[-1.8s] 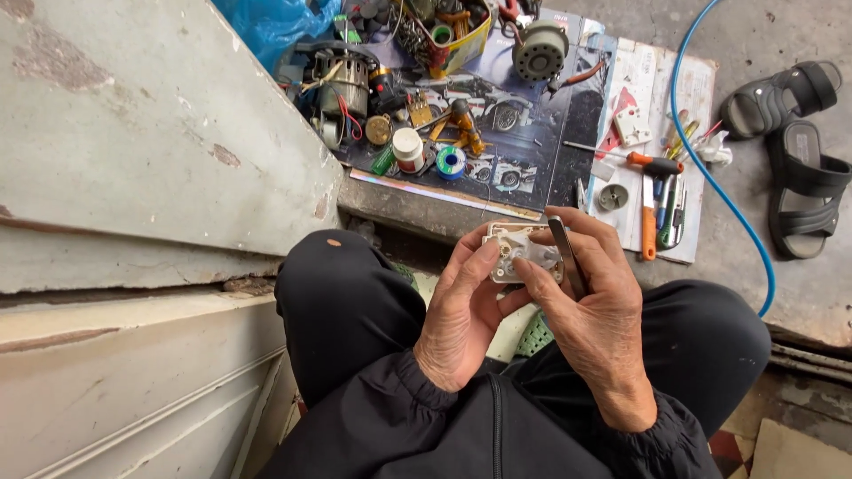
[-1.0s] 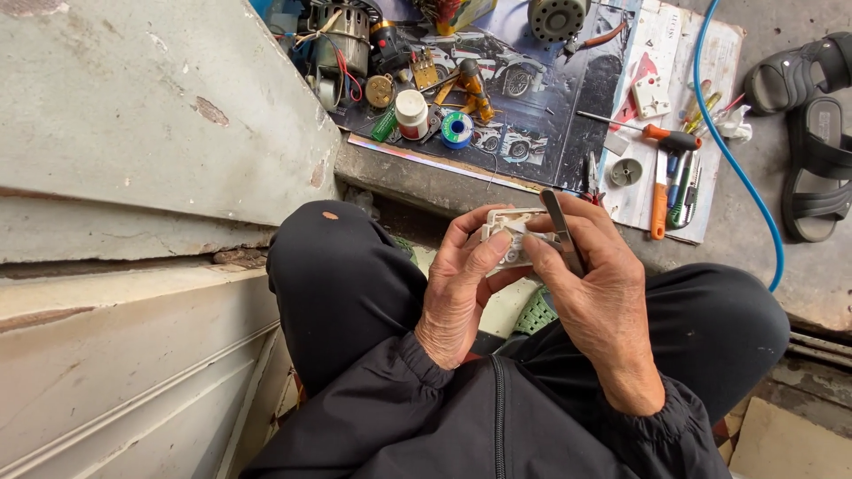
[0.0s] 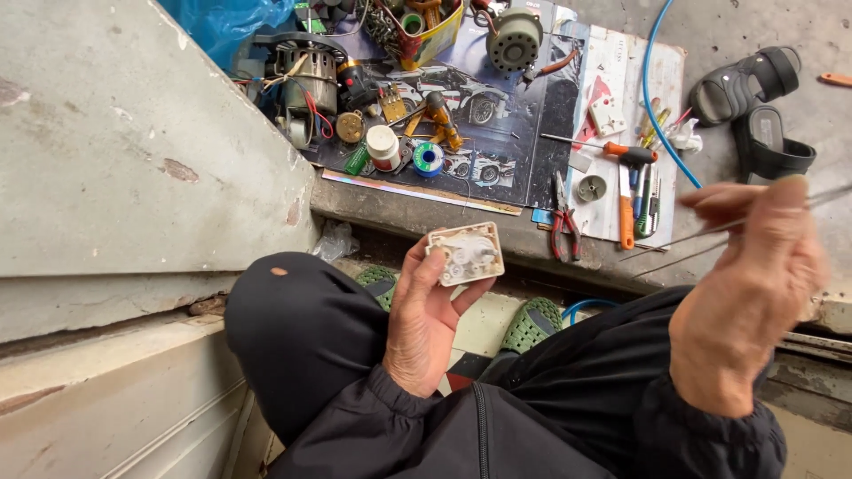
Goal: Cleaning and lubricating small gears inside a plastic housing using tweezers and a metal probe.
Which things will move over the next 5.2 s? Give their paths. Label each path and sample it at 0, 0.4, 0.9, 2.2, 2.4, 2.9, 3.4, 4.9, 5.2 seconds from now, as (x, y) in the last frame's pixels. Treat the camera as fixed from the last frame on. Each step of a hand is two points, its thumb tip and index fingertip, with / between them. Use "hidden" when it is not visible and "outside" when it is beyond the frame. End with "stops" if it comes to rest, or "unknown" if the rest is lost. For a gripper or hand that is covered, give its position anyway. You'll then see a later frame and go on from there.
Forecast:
white plastic gear housing: (466, 254) (460, 242) (464, 248) (465, 247) (463, 245) (461, 240) (469, 221) outside outside
long metal tweezers: (732, 232) (589, 257) (574, 267) (608, 253) (620, 249) (632, 250) (648, 244) outside outside
small translucent plastic gear piece: (461, 243) (455, 232) (462, 238) (473, 236) (489, 229) (493, 225) (503, 216) (710, 123) (709, 129)
left hand: (437, 262)/(444, 235) (426, 249)/(439, 229) (433, 258)/(438, 227) (435, 257)/(440, 226) (429, 254)/(441, 225) (420, 246)/(451, 228) (425, 226)/(464, 209) outside outside
right hand: (802, 188)/(709, 220) (580, 257)/(575, 241) (514, 274)/(545, 248) (541, 252)/(580, 226) (566, 245)/(610, 225) (572, 244)/(621, 225) (582, 234)/(633, 219) (840, 175)/outside (823, 179)/outside

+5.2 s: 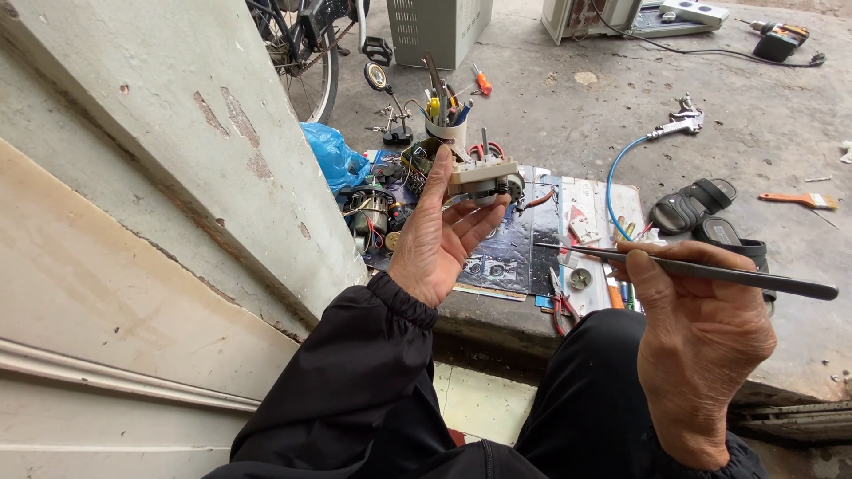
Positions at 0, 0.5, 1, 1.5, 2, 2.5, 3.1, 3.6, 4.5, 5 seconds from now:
white plastic gear housing: (482, 180) (486, 186) (495, 206) (494, 273) (473, 302) (465, 304) (464, 308) (463, 317) (462, 325) (459, 325)
long metal tweezers: (703, 270) (688, 273) (679, 274) (651, 275) (595, 283) (565, 297) (544, 301) (534, 312) (542, 319) (536, 326)
small translucent plastic gear piece: (566, 245) (558, 248) (556, 254) (537, 264) (511, 284) (480, 301) (462, 307) (458, 315) (463, 327) (460, 325)
left hand: (440, 161)/(474, 173) (444, 168)/(475, 179) (462, 193)/(486, 201) (470, 278)/(486, 268) (440, 301)/(466, 293) (434, 305)/(455, 292) (432, 306)/(455, 291) (432, 316)/(453, 300) (437, 329)/(453, 307) (438, 328)/(453, 307)
right hand: (629, 265)/(670, 252) (625, 268)/(656, 257) (617, 270)/(647, 258) (594, 276)/(624, 265) (561, 286)/(583, 274) (536, 304)/(556, 283) (507, 312)/(523, 293) (498, 323)/(512, 304) (511, 329)/(525, 308) (500, 336)/(516, 316)

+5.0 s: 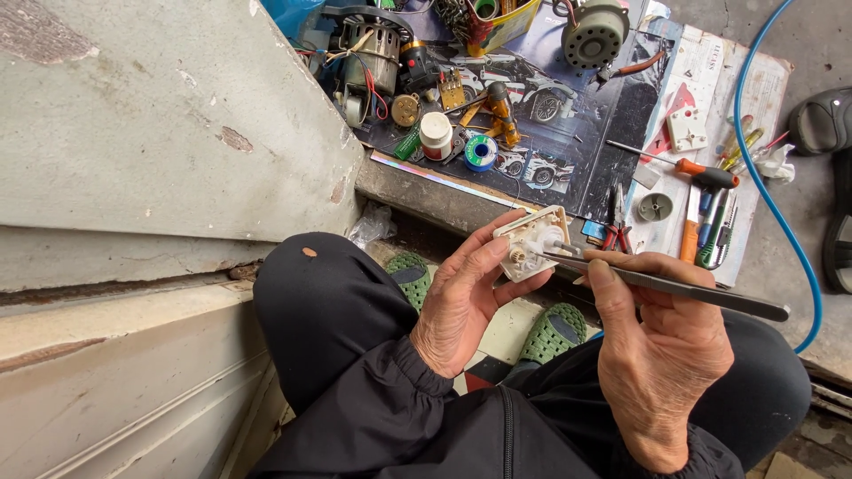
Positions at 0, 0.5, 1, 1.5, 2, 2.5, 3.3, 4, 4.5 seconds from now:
white plastic gear housing: (531, 243) (531, 243) (531, 244) (530, 245) (530, 247) (531, 244) (522, 248) (490, 181) (533, 193)
long metal tweezers: (663, 285) (652, 287) (638, 294) (631, 290) (623, 289) (635, 284) (723, 271) (815, 194) (823, 209)
small translucent plastic gear piece: (534, 247) (535, 246) (531, 247) (529, 248) (532, 250) (537, 245) (576, 235) (639, 176) (670, 188)
left hand: (501, 247)/(524, 209) (502, 248)/(523, 210) (502, 251)/(520, 214) (500, 251)/(521, 214) (502, 250)/(523, 214) (507, 258)/(522, 214) (483, 232)/(518, 211) (519, 81)/(541, 210) (601, 73)/(583, 247)
right hand: (593, 279)/(633, 260) (583, 278)/(622, 261) (575, 275)/(616, 261) (572, 273)/(604, 259) (568, 275)/(595, 261) (575, 272)/(607, 254) (645, 250)/(685, 246) (725, 187)/(768, 176) (737, 206)/(782, 189)

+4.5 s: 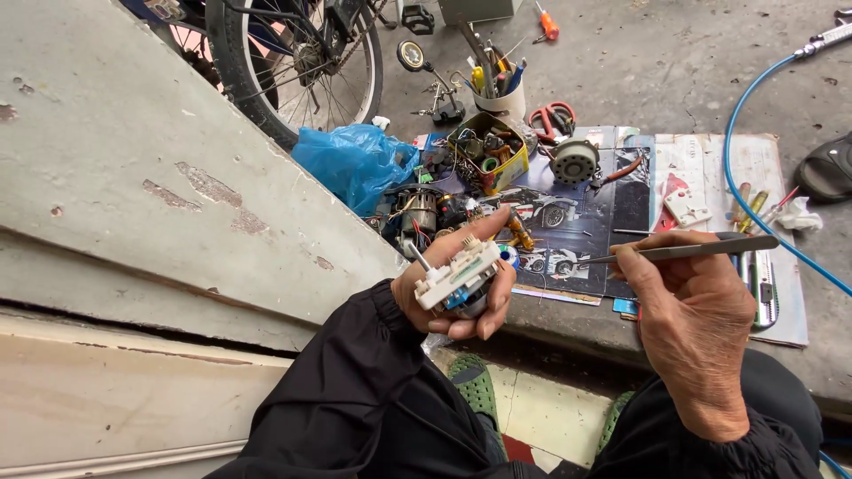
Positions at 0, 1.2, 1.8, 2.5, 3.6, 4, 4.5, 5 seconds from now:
white plastic gear housing: (459, 279) (506, 298) (503, 287) stops
long metal tweezers: (678, 251) (634, 250) (601, 254) (584, 270) (562, 290) (556, 301) stops
small translucent plastic gear piece: (572, 259) (556, 274) (513, 284) (502, 291) (493, 289) (490, 295) stops
left hand: (489, 207)/(486, 304) (470, 274)/(503, 274) (466, 280)/(499, 268) (463, 285)/(494, 265) (474, 305)/(488, 274) stops
right hand: (622, 261)/(645, 244) (619, 257)/(625, 245) (568, 267)/(581, 250) (545, 284)/(561, 263) (526, 296)/(536, 278) (520, 306)/(533, 287) stops

